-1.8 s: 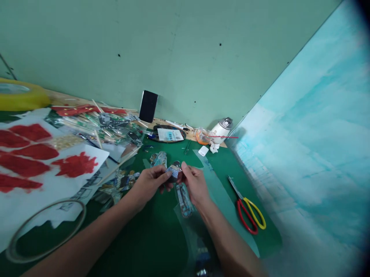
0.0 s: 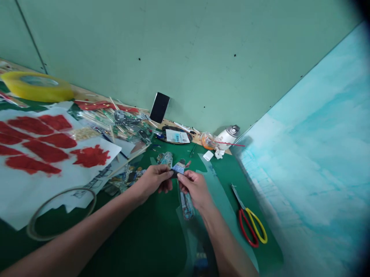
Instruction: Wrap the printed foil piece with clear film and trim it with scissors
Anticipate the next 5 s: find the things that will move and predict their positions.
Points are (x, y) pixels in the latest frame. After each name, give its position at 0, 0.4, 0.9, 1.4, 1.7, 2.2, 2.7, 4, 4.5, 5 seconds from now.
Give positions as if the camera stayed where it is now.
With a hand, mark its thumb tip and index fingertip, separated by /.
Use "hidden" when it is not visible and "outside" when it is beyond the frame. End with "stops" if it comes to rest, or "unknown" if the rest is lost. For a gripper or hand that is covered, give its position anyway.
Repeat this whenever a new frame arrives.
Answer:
printed foil piece: (179, 168) (182, 167) (182, 168) (189, 166) stops
clear film sheet with printed cutouts: (200, 223) (200, 223) (200, 223) (205, 230) (204, 229) (210, 235) (211, 244) (209, 242) (212, 257) (196, 272)
left hand: (179, 172)/(172, 180) (179, 173)/(174, 178) (183, 174)/(178, 179) (168, 160)/(165, 165) (167, 160)/(164, 164) (180, 191)/(174, 193) (188, 177)/(180, 181) outside outside outside
right hand: (178, 174)/(181, 181) (178, 177)/(181, 180) (181, 175)/(181, 176) (202, 163)/(203, 164) (207, 161)/(205, 165) (217, 154)/(214, 160) (223, 180)/(220, 183) outside outside outside

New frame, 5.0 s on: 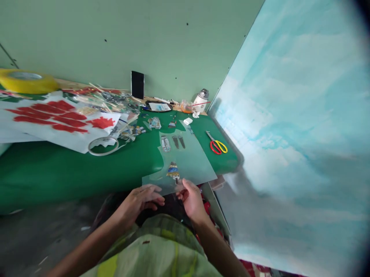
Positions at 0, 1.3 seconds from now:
clear film sheet with printed cutouts: (180, 160) (179, 169)
left hand: (155, 187)/(160, 192) (155, 177)/(163, 182)
right hand: (183, 180)/(181, 183) (190, 188)/(189, 193)

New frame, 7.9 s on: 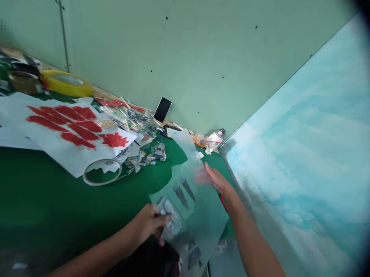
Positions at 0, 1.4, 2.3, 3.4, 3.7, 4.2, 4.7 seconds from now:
printed foil piece: hidden (163, 157) hidden (162, 150) (161, 158) (170, 166) (161, 194)
clear film sheet with printed cutouts: (195, 204) (201, 193) stops
left hand: (177, 216)/(169, 224) (137, 117)/(139, 123) (145, 125)/(145, 129) (153, 134)/(154, 136) (168, 153)/(168, 151) (177, 161)/(173, 165) (167, 182)/(165, 184)
right hand: (206, 163)/(199, 173) (162, 152)/(161, 156) (170, 154)/(170, 158) (165, 145)/(168, 148) (168, 146)/(171, 149) (179, 161)/(175, 161) (173, 190)/(166, 181)

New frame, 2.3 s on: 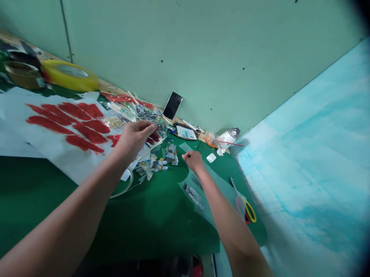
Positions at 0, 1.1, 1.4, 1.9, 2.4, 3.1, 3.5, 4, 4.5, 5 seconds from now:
printed foil piece: hidden (174, 153) (178, 165) (193, 183) (188, 225) (167, 225) (162, 219) (160, 215) (162, 221) (159, 216)
left hand: (159, 127)/(159, 131) (167, 137)/(168, 138) (185, 161)/(184, 157) (201, 177)/(195, 179) (195, 209)/(190, 209) (177, 222)/(172, 219) (171, 215)/(165, 211) (170, 214)/(165, 211) (173, 218)/(167, 216) (160, 207)/(157, 208)
right hand: (182, 155)/(182, 160) (178, 147)/(181, 150) (185, 153)/(187, 155) (203, 176)/(198, 175) (200, 216)/(194, 207) (180, 221)/(171, 208) (175, 218)/(167, 207) (168, 201)/(165, 202) (170, 206)/(165, 207) (173, 196)/(165, 199)

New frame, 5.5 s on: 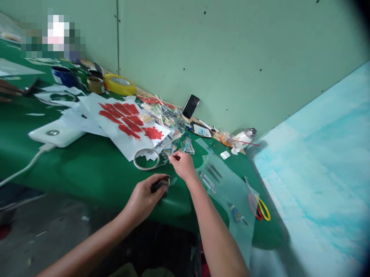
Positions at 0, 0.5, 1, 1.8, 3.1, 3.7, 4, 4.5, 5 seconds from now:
printed foil piece: (162, 185) (185, 181) stops
thin white tape roll: (146, 159) (146, 159) (146, 159) (157, 171) (171, 204) (167, 236) (167, 246) (168, 247) (170, 237)
left hand: (169, 186)/(170, 178) (182, 185)/(189, 173) (150, 170)/(147, 168) (164, 183)/(165, 187) (185, 202)/(185, 207) (185, 214)/(186, 203) (189, 217)/(186, 213) (186, 228)/(184, 225) (184, 230)/(182, 228)
right hand: (169, 157)/(168, 161) (166, 164)/(162, 163) (168, 165)/(166, 167) (189, 180)/(186, 181) (191, 207)/(194, 205) (197, 216)/(197, 212) (198, 219)/(198, 216) (195, 228)/(196, 216) (192, 224)/(192, 212)

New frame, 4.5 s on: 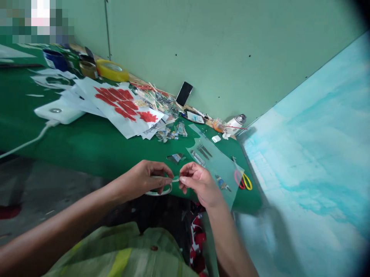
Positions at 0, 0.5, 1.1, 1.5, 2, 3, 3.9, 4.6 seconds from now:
thin white tape roll: (158, 186) (160, 182) (160, 179) (159, 178) (158, 181) (158, 188) (155, 172) (173, 139)
left hand: (174, 180)/(173, 181) (172, 181)/(171, 183) (169, 181)/(166, 181) (164, 178)/(167, 184) (167, 181)/(167, 186) (165, 179)/(163, 188) (167, 167)/(161, 171) (185, 139)/(181, 141)
right hand: (180, 179)/(182, 174) (179, 178)/(180, 173) (179, 184)/(178, 171) (177, 181)/(177, 167) (174, 185)/(170, 167) (183, 180)/(182, 170) (178, 175)/(178, 168) (192, 149)/(194, 145)

